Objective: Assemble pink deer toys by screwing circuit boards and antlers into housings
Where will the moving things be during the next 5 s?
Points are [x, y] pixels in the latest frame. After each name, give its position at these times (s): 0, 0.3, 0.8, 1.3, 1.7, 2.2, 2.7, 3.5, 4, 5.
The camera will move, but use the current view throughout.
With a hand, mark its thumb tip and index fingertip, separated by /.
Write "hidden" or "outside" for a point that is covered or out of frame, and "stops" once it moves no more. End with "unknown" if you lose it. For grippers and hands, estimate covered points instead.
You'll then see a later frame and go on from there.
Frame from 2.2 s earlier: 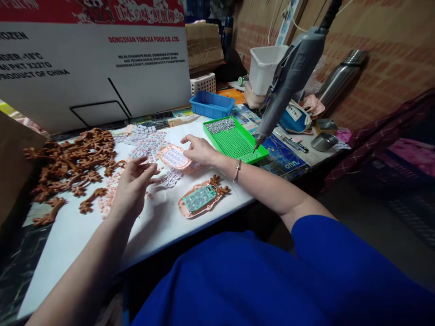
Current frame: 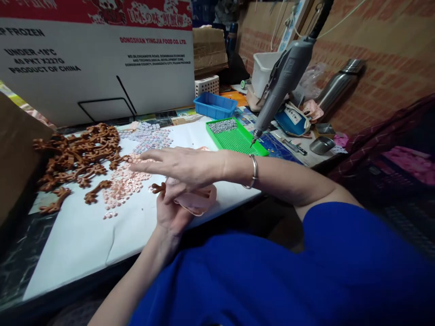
pink deer toy housing with brown antlers: [192, 193] [176, 186] [176, 185] [174, 189] [172, 192] [180, 193] [181, 191] [187, 199] [194, 192] [204, 182]
right hand: [166, 192]/[133, 175] [176, 207]/[169, 175] [173, 197]/[170, 170] [171, 207]/[167, 177] [174, 214]/[167, 187] [179, 214]/[174, 178] [183, 211]/[175, 178] [188, 187]/[185, 193] [193, 184]/[196, 187] [208, 182]/[208, 171]

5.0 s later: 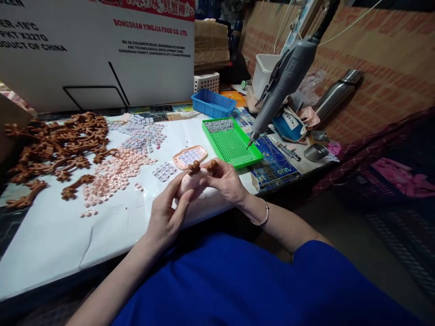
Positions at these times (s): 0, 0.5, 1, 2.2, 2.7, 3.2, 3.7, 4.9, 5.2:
pink deer toy housing with brown antlers: [194, 184] [194, 190] [196, 183] [219, 187] stops
grey electric screwdriver: [284, 83] [284, 83] [284, 83] [269, 102] [268, 103] [276, 107] [258, 105] [288, 102] [261, 100]
left hand: [194, 191]/[190, 177] [190, 197]/[192, 187] [185, 198]/[185, 190] [229, 173]/[218, 173] [227, 173]/[216, 172] [225, 173]/[215, 171] [229, 175]/[218, 173] [227, 178]/[217, 170] [225, 177]/[217, 170]
right hand: [197, 184]/[200, 172] [197, 191]/[196, 182] [213, 177]/[212, 168] [237, 110]/[234, 115] [234, 110]/[235, 116] [232, 127]/[232, 119] [219, 138]/[216, 134] [248, 107]/[245, 101] [215, 126]/[216, 118]

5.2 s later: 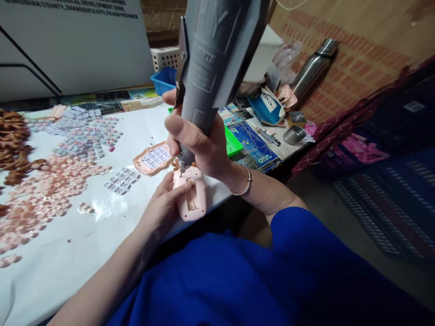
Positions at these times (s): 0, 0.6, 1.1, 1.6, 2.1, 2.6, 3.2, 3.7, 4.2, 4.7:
pink deer toy housing with brown antlers: [190, 193] [194, 196] [198, 215] [182, 181] [177, 183] [179, 183] [179, 180] [179, 182] [176, 184] [173, 186]
grey electric screwdriver: [212, 63] [193, 77] [244, 78] [245, 79] [244, 90] [219, 95] [248, 83] [258, 64] hidden hidden
left hand: [197, 181]/[188, 170] [199, 182]/[192, 173] [205, 218]/[202, 203] [192, 184]/[182, 170] [183, 181]/[178, 165] [181, 181]/[176, 159] [177, 182]/[178, 164] [179, 182]/[179, 165] [186, 183]/[179, 163] [189, 182]/[181, 166]
right hand: [149, 119]/[161, 105] [150, 143]/[161, 132] [209, 105]/[212, 100] [219, 99]/[213, 97] [189, 157]/[183, 129] [180, 161]/[174, 148] [227, 96]/[221, 101] [227, 88]/[214, 87] unknown

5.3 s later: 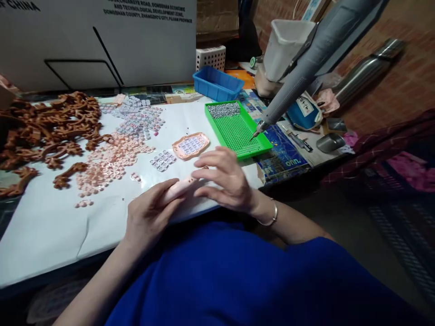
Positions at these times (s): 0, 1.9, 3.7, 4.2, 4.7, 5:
pink deer toy housing with brown antlers: [181, 188] outside hidden hidden hidden hidden
pink toy back housing: hidden hidden hidden [102, 122] [186, 162] [184, 175]
green and brown circuit board: hidden hidden hidden [171, 171] [199, 191] [200, 192]
left hand: [181, 200]/[174, 185] outside unknown
right hand: [198, 196]/[191, 178] [177, 189]/[168, 192] [156, 188]/[151, 191] [176, 182]/[171, 174] [221, 193]/[202, 192] [205, 191]/[204, 186]

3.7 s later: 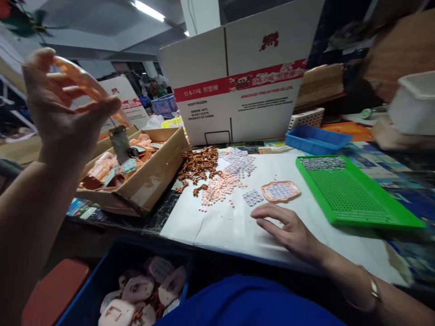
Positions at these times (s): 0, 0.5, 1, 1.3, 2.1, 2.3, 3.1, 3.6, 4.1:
pink toy back housing: [88, 89] [246, 172] [272, 206] [272, 218] [272, 218] [272, 218] [272, 218] [273, 222] [281, 229]
green and brown circuit board: [120, 144] [269, 210] [286, 240] [287, 241] [282, 251] [278, 252] [280, 249] [308, 233] [298, 231]
left hand: [136, 104]/[78, 58] [271, 189]/[251, 146] [287, 215]/[272, 192] [289, 239]/[290, 231] [278, 263]/[289, 268] [267, 262]/[279, 263] [260, 230]/[258, 207] [273, 235]/[260, 200] [278, 235]/[258, 204]
right hand: [256, 219]/[250, 220] [275, 220]/[266, 212] [316, 257]/[289, 244] [293, 244]/[290, 238] [289, 251]/[290, 253] [287, 251]/[288, 251] [295, 264]/[282, 253] [326, 249]/[309, 236] [315, 248]/[296, 231]

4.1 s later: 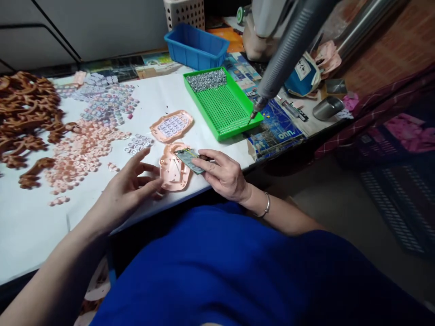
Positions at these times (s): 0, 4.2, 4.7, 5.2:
right hand: [205, 169]/[190, 161] [170, 181]/[154, 192] [169, 180]/[156, 192] [116, 164]/[102, 152]

